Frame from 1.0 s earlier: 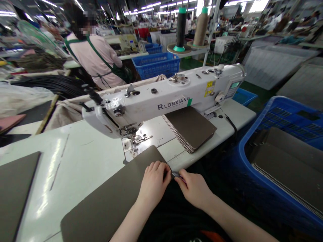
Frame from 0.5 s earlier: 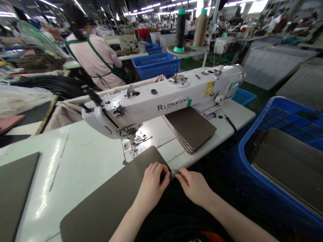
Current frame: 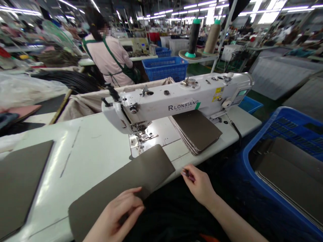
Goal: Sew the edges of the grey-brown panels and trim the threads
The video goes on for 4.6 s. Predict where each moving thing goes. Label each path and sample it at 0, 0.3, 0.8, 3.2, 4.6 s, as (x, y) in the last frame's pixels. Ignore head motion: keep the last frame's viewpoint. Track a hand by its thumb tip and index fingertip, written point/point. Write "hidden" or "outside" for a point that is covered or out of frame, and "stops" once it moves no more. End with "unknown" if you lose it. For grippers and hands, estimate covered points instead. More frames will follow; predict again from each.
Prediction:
grey-brown panel: (124, 187) (120, 191) outside outside outside
grey-brown panel: (199, 128) (199, 128) (199, 128) (169, 157) (133, 179)
thread snips: (188, 175) (172, 186) (166, 172) (157, 220) (143, 154)
left hand: (138, 212)/(144, 213) (96, 241)/(105, 213) outside (60, 191)/(53, 173) (135, 170)/(134, 149)
right hand: (184, 175)/(182, 174) (171, 185)/(161, 173) (152, 184)/(156, 176) (158, 213)/(151, 211) (148, 153)/(138, 148)

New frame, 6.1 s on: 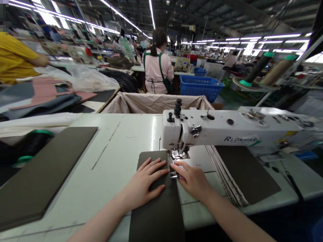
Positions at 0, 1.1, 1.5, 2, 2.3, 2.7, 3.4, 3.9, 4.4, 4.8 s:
grey-brown panel: (156, 195) (156, 171) (156, 158) (154, 145) (153, 140) (153, 136) (152, 136) (154, 136) (152, 145) (118, 201)
thread snips: (176, 175) (176, 176) (176, 176) (176, 176) (176, 176) (177, 176) (176, 176) (177, 176) (180, 176) (216, 230)
left hand: (162, 186)/(170, 172) (160, 182)/(169, 170) (159, 181)/(169, 170) (160, 181)/(169, 170) (159, 180)/(169, 168) (160, 180)/(168, 165) (161, 180)/(168, 164) (161, 179)/(168, 163) (159, 171)/(156, 154) (105, 210)/(119, 187)
right hand: (181, 176)/(171, 165) (181, 176)/(171, 166) (181, 177)/(171, 167) (181, 177)/(171, 166) (182, 177)/(171, 166) (183, 177)/(171, 166) (182, 177)/(171, 167) (181, 177)/(172, 167) (181, 177)/(173, 168) (209, 229)/(205, 228)

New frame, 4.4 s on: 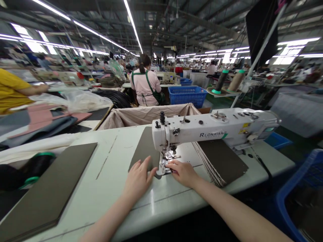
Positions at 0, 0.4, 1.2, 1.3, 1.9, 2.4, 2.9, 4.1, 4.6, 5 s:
grey-brown panel: (146, 149) (125, 201) (152, 204) (152, 204) (152, 204) (146, 209) outside (47, 190) (68, 174) (68, 174)
grey-brown panel: (223, 159) (223, 159) (223, 159) (223, 159) (223, 159) (223, 159) (223, 159) (223, 159) (222, 157) (168, 214)
thread snips: (173, 171) (200, 203) (198, 209) (198, 208) (198, 205) (193, 212) (177, 197) (227, 186) (240, 184) (200, 177)
left hand: (155, 170)/(151, 157) (112, 210)/(122, 189) (141, 204)/(153, 188) (141, 204)/(153, 188) (142, 203)/(153, 188) outside/(126, 227) outside/(51, 241) (55, 226)/(65, 202) unknown
right hand: (173, 172)/(166, 166) (195, 203)/(192, 204) (196, 215)/(199, 220) (195, 214)/(198, 219) (197, 207)/(200, 217) (189, 215)/(187, 199) (166, 199)/(174, 208) (217, 186)/(213, 173) (237, 187)/(228, 177) unknown

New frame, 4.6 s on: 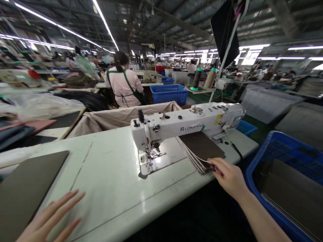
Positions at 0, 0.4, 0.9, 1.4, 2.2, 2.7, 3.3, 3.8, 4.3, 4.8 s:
grey-brown panel: (202, 148) (155, 212) (133, 211) (142, 200) (142, 196) (143, 196) (139, 192) (137, 183) (135, 172) (132, 158)
thread snips: (216, 169) (183, 170) (150, 171) (154, 169) stops

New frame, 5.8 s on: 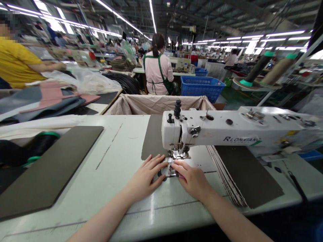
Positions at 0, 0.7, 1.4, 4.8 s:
grey-brown panel: (154, 138) (154, 138) (148, 153) (61, 160)
thread snips: (177, 174) (177, 174) (189, 174) outside
left hand: (164, 176)/(170, 164) (164, 177)/(169, 164) (160, 173)/(156, 156) (20, 191)/(32, 192)
right hand: (182, 176)/(172, 165) (181, 176)/(172, 165) (189, 176)/(181, 167) outside/(209, 227)

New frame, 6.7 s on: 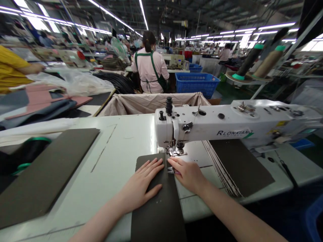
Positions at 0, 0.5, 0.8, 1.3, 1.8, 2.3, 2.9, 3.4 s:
grey-brown panel: (156, 198) (156, 197) (156, 197) (157, 194) (154, 185) (153, 174) (153, 157) (151, 145)

